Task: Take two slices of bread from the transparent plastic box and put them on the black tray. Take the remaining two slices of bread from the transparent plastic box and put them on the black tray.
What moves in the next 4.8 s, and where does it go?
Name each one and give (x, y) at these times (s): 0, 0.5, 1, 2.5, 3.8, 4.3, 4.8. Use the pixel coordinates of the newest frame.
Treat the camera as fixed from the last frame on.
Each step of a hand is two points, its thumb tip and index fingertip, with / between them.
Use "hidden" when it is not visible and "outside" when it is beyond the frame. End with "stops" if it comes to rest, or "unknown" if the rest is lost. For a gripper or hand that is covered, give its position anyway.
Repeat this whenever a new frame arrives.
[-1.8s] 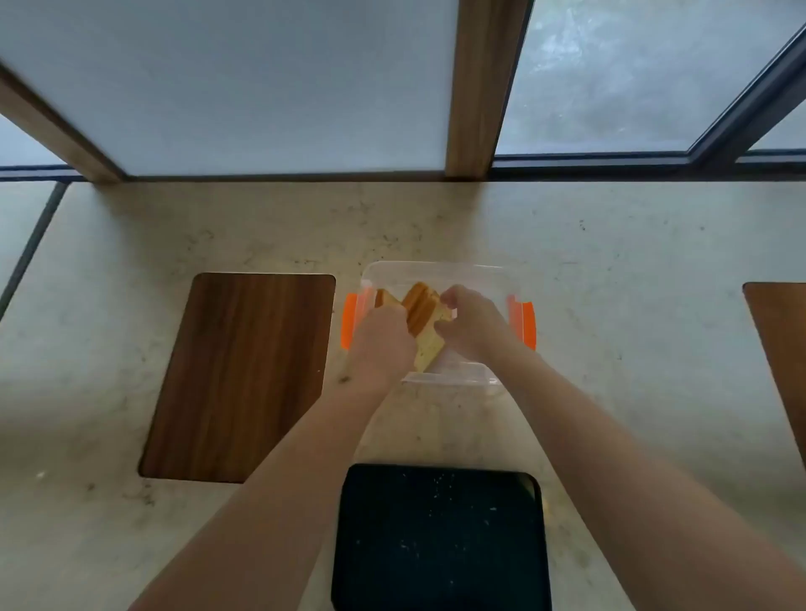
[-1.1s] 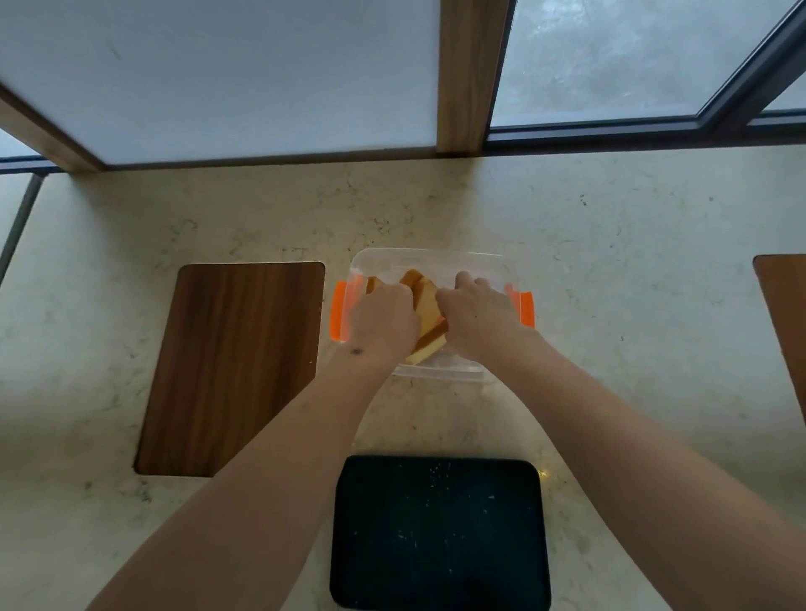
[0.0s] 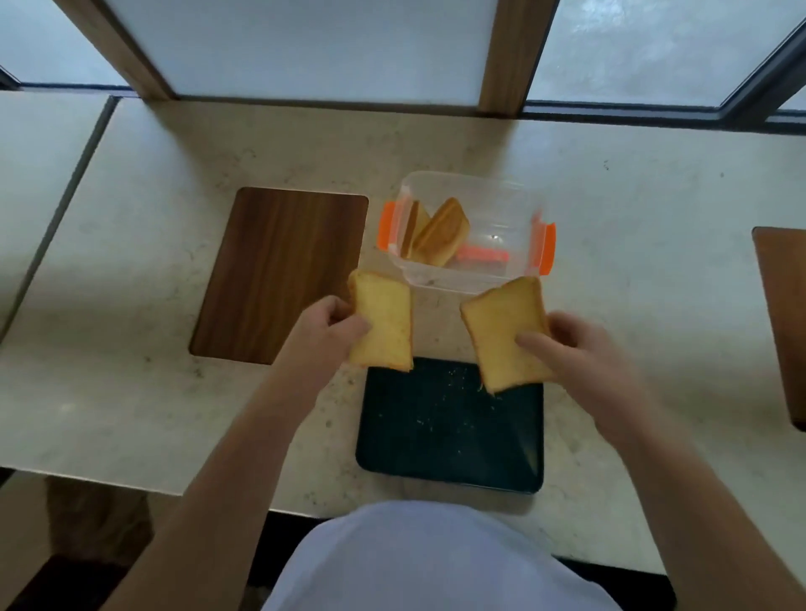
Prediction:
pale bread slice: (382, 321) (393, 425) (388, 414) (378, 408) stops
pale bread slice: (509, 335) (466, 438) (433, 420) (415, 402) stops
pale bread slice: (413, 229) (413, 229) (413, 229) (418, 221) (444, 206) (420, 360) (439, 414)
bread heel slice with brown crust: (441, 233) (441, 233) (441, 233) (447, 231) (472, 239) (519, 353) (501, 428)
left hand: (369, 318)/(365, 320) (384, 423)/(380, 416) (381, 411)/(373, 412) (423, 229)/(409, 182) (439, 213)/(433, 218) (411, 358)/(406, 350) (435, 412)/(424, 400)
right hand: (512, 331)/(514, 333) (479, 433)/(475, 430) (443, 423)/(441, 413) (430, 207)/(443, 231) (490, 226)/(484, 225) (538, 351)/(537, 340) (522, 435)/(520, 421)

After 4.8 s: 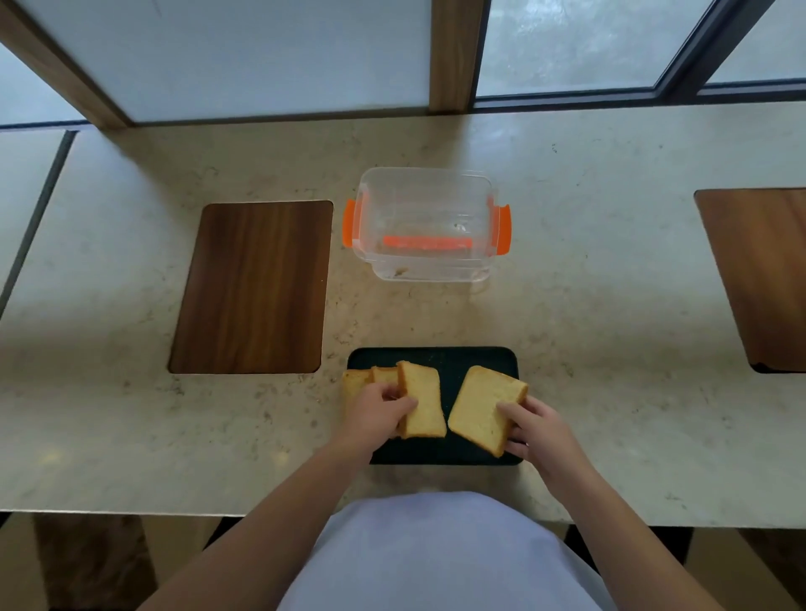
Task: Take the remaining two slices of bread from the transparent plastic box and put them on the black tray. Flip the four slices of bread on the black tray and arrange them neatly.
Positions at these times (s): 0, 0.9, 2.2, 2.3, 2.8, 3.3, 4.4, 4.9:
pale bread slice: (422, 401) (415, 399) (427, 396) (427, 396) (427, 384) hidden (426, 396) (380, 403)
bread heel slice with brown crust: (486, 409) (459, 401) (475, 421) (482, 413) (460, 427) (440, 409) (486, 429) (478, 427)
left hand: (414, 396)/(405, 387) (402, 403)/(400, 399) (426, 409)/(420, 389) (433, 413)/(429, 394) (436, 420)/(424, 400) (436, 404)/(424, 371) (417, 408)/(403, 405) (365, 410)/(345, 402)
right hand: (499, 407)/(497, 395) (475, 394)/(488, 381) (467, 408)/(474, 400) (479, 411)/(489, 406) (450, 405)/(460, 403) (471, 387)/(476, 368) (501, 421)/(499, 415) (491, 419)/(492, 412)

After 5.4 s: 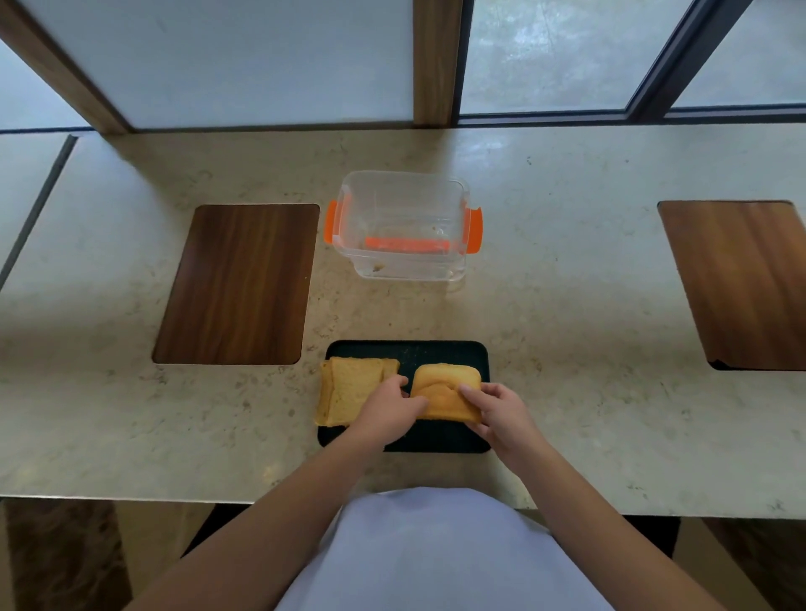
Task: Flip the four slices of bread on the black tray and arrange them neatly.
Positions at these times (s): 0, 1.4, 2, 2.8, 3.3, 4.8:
pale bread slice: (355, 389) (355, 389) (355, 389) (355, 389) (355, 392) (453, 420)
bread heel slice with brown crust: (446, 392) (453, 374) (455, 367) stops
left hand: (426, 397)/(404, 372) (440, 372)/(418, 361) (439, 366)/(424, 357) (330, 411)/(327, 401) (341, 412)/(329, 407) (429, 422)/(428, 417)
right hand: (460, 386)/(466, 386) (453, 404)/(453, 380) (456, 396)/(457, 367) (387, 404)/(389, 399) (369, 406)/(377, 401) (484, 416)/(480, 405)

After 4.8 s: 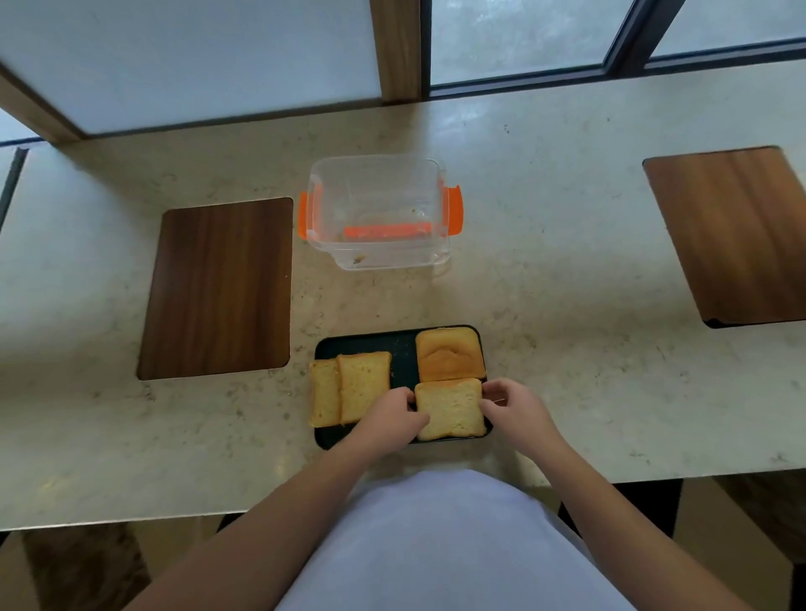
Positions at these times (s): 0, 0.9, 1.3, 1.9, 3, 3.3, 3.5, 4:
pale bread slice: (364, 384) (364, 384) (364, 384) (364, 384) (364, 384) (364, 384) (364, 384) (346, 394)
pale bread slice: (450, 408) (451, 409) (451, 416) (453, 415) (452, 413) (420, 425) stops
left hand: (426, 413)/(425, 407) (428, 408)/(424, 382) (430, 411)/(426, 387) (431, 411)/(420, 395) (445, 443)/(449, 391) (413, 410)/(411, 373) (315, 407)/(315, 395) (322, 404)/(314, 397)
right hand: (481, 401)/(477, 389) (478, 394)/(477, 377) (477, 389)/(480, 385) (485, 405)/(484, 390) (463, 428)/(465, 386) (453, 424)/(455, 378) (420, 396)/(415, 384) (379, 393)/(394, 381)

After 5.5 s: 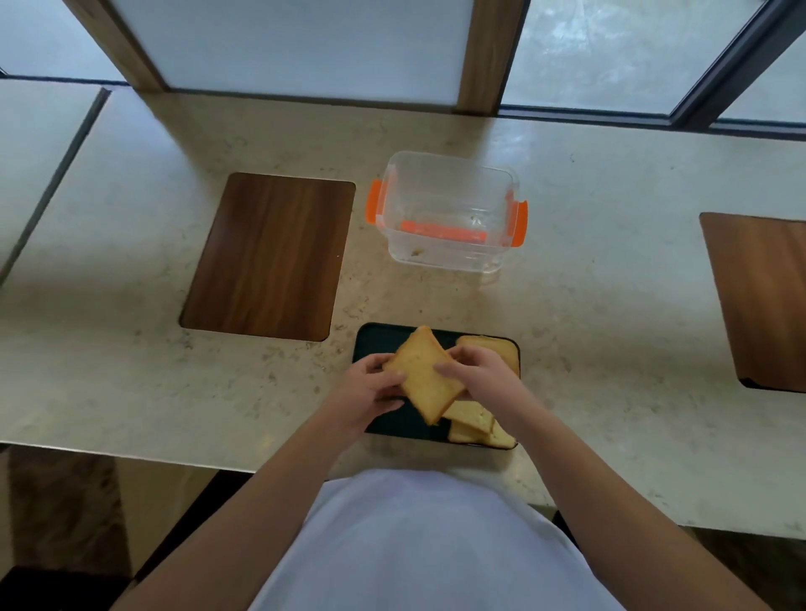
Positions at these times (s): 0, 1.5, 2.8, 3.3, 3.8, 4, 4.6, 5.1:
pale bread slice: (426, 374) (395, 358) (388, 352) stops
pale bread slice: (471, 409) (471, 409) (471, 409) (486, 403) (420, 412) (416, 409) (393, 425) (383, 406)
left hand: (405, 370)/(402, 359) (383, 370)/(361, 344) (424, 409)/(419, 406) (454, 405)/(445, 406) (414, 423)/(413, 406) (406, 414)/(413, 404) (360, 403)/(367, 408) (358, 402)/(354, 384)
right hand: (434, 359)/(434, 356) (417, 363)/(418, 349) (507, 380)/(508, 363) (496, 391)/(496, 371) (436, 405)/(437, 409) (419, 416)/(419, 407) (415, 424)/(422, 409) (416, 422)/(424, 396)

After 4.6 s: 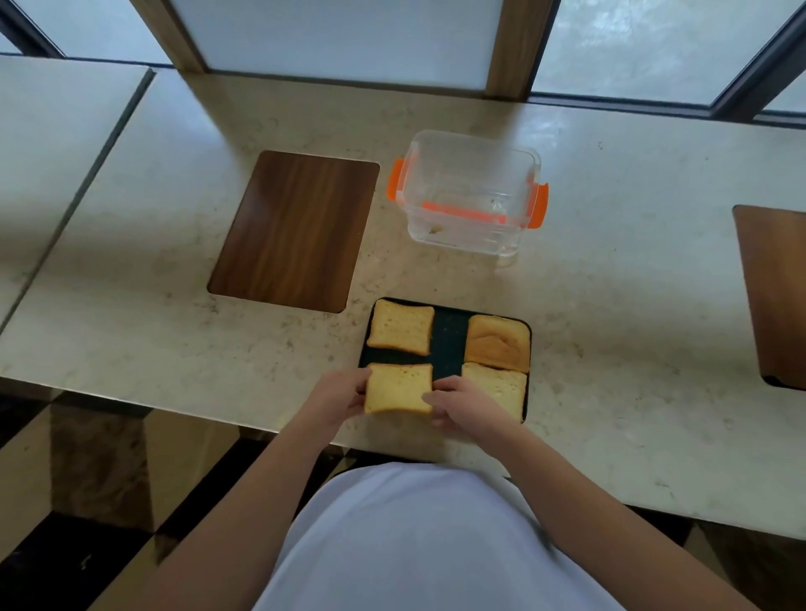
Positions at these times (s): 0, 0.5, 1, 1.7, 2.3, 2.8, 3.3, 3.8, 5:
pale bread slice: (401, 328) (401, 328) (401, 328) (401, 328) (401, 328) (401, 328) (401, 328) (402, 330) (405, 311)
pale bread slice: (399, 388) (393, 372) (391, 373) (397, 374) stops
left hand: (371, 372)/(377, 378) (368, 369)/(366, 353) (358, 377)/(367, 345) (376, 367)/(380, 342) (380, 368)/(378, 351) (362, 391)/(365, 357) (372, 385)/(369, 353) (370, 344)/(366, 334) (374, 341)/(364, 348)
right hand: (422, 393)/(430, 382) (423, 392)/(433, 371) (420, 398)/(426, 378) (418, 390)/(433, 354) (423, 368)/(421, 354) (422, 375)/(419, 356) (416, 349)/(419, 330) (416, 338)/(434, 330) (423, 322)/(423, 315)

